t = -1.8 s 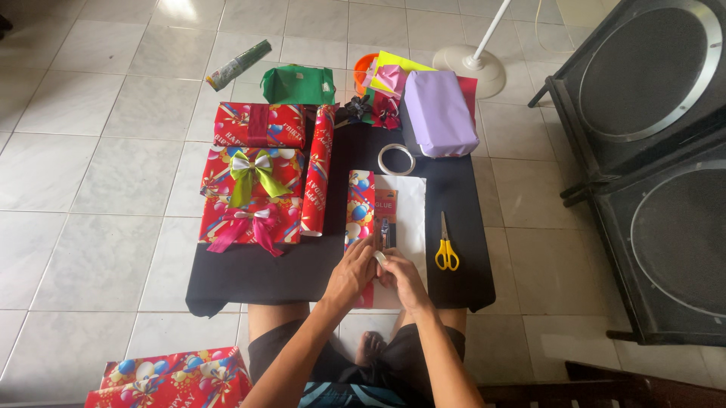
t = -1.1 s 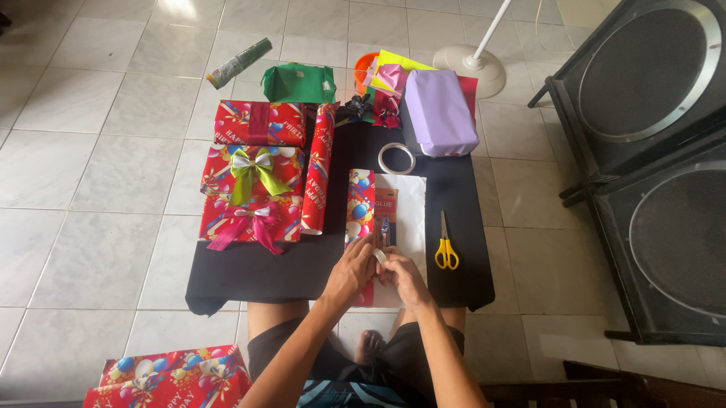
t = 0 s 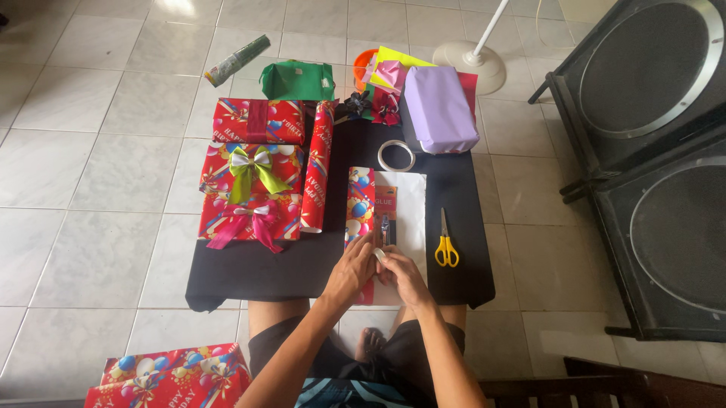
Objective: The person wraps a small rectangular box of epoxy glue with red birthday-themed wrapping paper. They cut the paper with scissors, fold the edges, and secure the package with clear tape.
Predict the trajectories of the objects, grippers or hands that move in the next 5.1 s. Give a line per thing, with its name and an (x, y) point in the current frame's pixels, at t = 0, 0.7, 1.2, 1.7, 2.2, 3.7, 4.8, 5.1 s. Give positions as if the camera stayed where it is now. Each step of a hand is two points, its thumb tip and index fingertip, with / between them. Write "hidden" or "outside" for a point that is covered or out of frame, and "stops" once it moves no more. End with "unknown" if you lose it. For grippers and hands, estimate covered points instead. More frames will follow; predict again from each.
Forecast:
small clear tape roll: (380, 254) (379, 254) (381, 254) (380, 256) (380, 257) (375, 267) (406, 236) (404, 246)
left hand: (376, 262)/(376, 244) (375, 264)/(376, 243) (376, 263)/(377, 246) (374, 262)/(376, 253) (374, 262)/(376, 249) (368, 268)/(374, 255) (374, 262)/(379, 230) (386, 247)/(383, 236)
right hand: (386, 257)/(376, 259) (385, 258)/(375, 262) (388, 256)/(376, 260) (388, 259)/(375, 257) (390, 259)/(377, 258) (381, 252)/(382, 251) (406, 240)/(415, 232) (395, 248)/(402, 236)

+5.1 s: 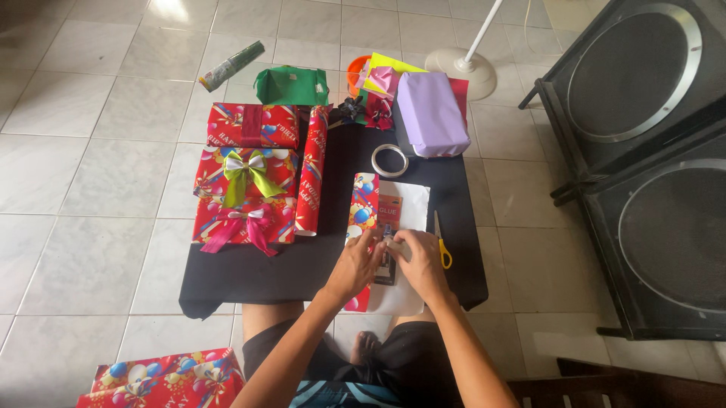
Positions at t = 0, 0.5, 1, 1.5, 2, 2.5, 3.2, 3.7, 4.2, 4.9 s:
small clear tape roll: (399, 247) (396, 253) (398, 244) (409, 218) (402, 232) hidden hidden hidden hidden (406, 246)
left hand: (381, 248)/(378, 237) (377, 253)/(381, 237) (376, 255)/(379, 231) (375, 261)/(378, 231) (374, 267)/(383, 245) (376, 274)/(381, 247) (376, 271)/(380, 250) (375, 272)/(380, 242) (378, 275)/(382, 246) (391, 270)/(384, 243)
right hand: (390, 249)/(397, 237) (386, 251)/(387, 237) (388, 245)/(388, 240) (400, 220)/(399, 222) (386, 236)/(388, 237) (383, 242)/(386, 239) (379, 242)/(392, 238) (389, 242)/(407, 246) (391, 245)/(409, 245) (395, 246)/(407, 249)

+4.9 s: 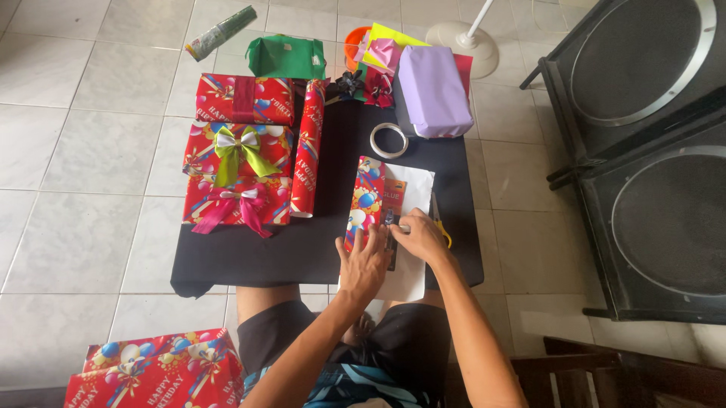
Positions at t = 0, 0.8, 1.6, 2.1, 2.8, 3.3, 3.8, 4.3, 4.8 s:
red birthday wrapping paper sheet: (388, 231) (375, 222) (378, 219) (378, 219) (378, 219) (378, 219) (378, 219) (375, 219) (371, 222)
epoxy glue pack: (390, 224) (375, 215) (380, 216) (380, 216) (380, 216) (380, 216) (380, 216) (379, 212) (375, 214)
small clear tape roll: (404, 229) (390, 220) (391, 213) (391, 211) (390, 208) (392, 202) (368, 192) (322, 220) (322, 220)
yellow-handled scissors: (440, 228) (440, 224) (426, 262) (401, 258) (394, 246) (394, 245) (435, 233) (439, 242) (439, 242)
left hand: (388, 253)/(382, 226) (366, 231)/(368, 210) (393, 217)/(389, 210) (397, 214)/(392, 205) (395, 212)/(392, 203) (394, 198)/(391, 193) (363, 187)/(359, 188) (365, 239)/(358, 211) (366, 245)/(365, 217)
right hand: (393, 228)/(405, 232) (439, 234)/(452, 232) (424, 275)/(430, 273) (400, 277)/(414, 279) (390, 262)/(411, 275) (396, 259)/(405, 264) (437, 234)/(439, 228) (377, 230)/(382, 220) (380, 230)/(384, 219)

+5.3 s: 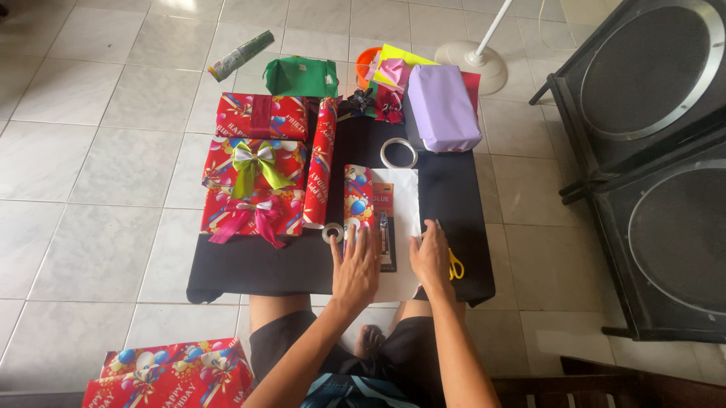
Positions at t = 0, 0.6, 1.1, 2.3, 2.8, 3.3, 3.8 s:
left hand: (379, 258)/(367, 228) (377, 254)/(377, 230) (376, 258)/(383, 230) (368, 259)/(373, 233) (368, 246)/(381, 224) stops
right hand: (411, 237)/(426, 222) (403, 230)/(409, 224) (391, 232)/(396, 224) (379, 239)/(379, 229) (368, 275)/(379, 250) (387, 303)/(387, 275) (378, 295)/(378, 287)

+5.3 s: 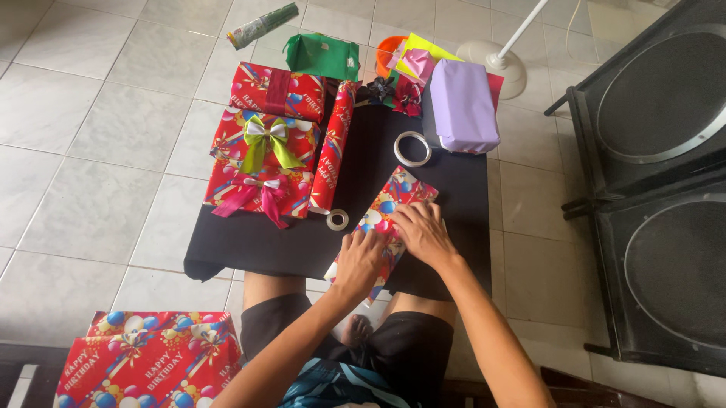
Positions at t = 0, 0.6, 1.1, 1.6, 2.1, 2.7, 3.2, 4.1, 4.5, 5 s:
red birthday wrapping paper sheet: (382, 235) (390, 232) (393, 210) (412, 202) (382, 206) (360, 185) (385, 233) stops
small clear tape roll: (337, 220) (337, 220) hidden hidden hidden (368, 240) (407, 238) hidden hidden hidden
left hand: (381, 257)/(384, 240) (381, 261)/(389, 237) (372, 248)/(364, 230) (392, 213)/(390, 180) (369, 213)/(367, 195) (351, 198)/(354, 170) (378, 235)/(383, 216) (378, 235)/(388, 213) (382, 232)/(383, 211) (375, 234)/(379, 221)
right hand: (396, 228)/(391, 215) (402, 237)/(374, 213) (404, 224)/(401, 187) (417, 199)/(417, 186) (426, 240)/(405, 233) (362, 248)/(372, 240) (399, 243)/(402, 236) (403, 225)/(400, 209) (388, 238)/(389, 214) (383, 238)/(381, 211)

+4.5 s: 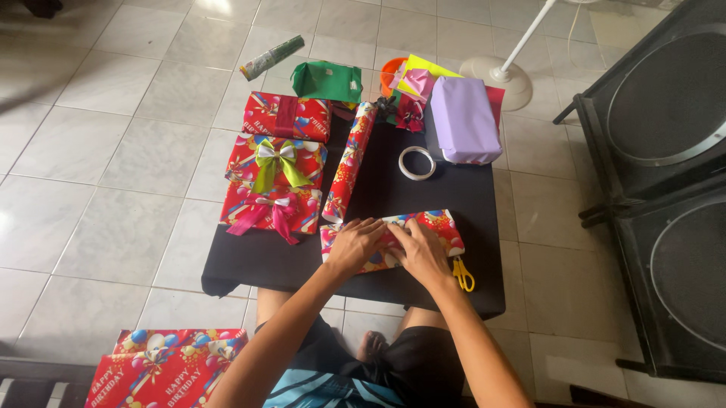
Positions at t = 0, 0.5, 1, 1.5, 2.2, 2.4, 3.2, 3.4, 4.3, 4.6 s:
red wrapping paper roll: (349, 162) (349, 162) (342, 164) (353, 160) (287, 148) (297, 151) (305, 123) (285, 125) (286, 135) (286, 135)
left hand: (385, 244)/(385, 223) (378, 246)/(382, 233) (356, 222)/(345, 198) (350, 191)/(336, 169) (288, 191)/(269, 166) (297, 199)/(272, 165) (294, 166)/(283, 139) (257, 141)/(265, 115) (322, 159)/(328, 149) (386, 240)/(392, 223)

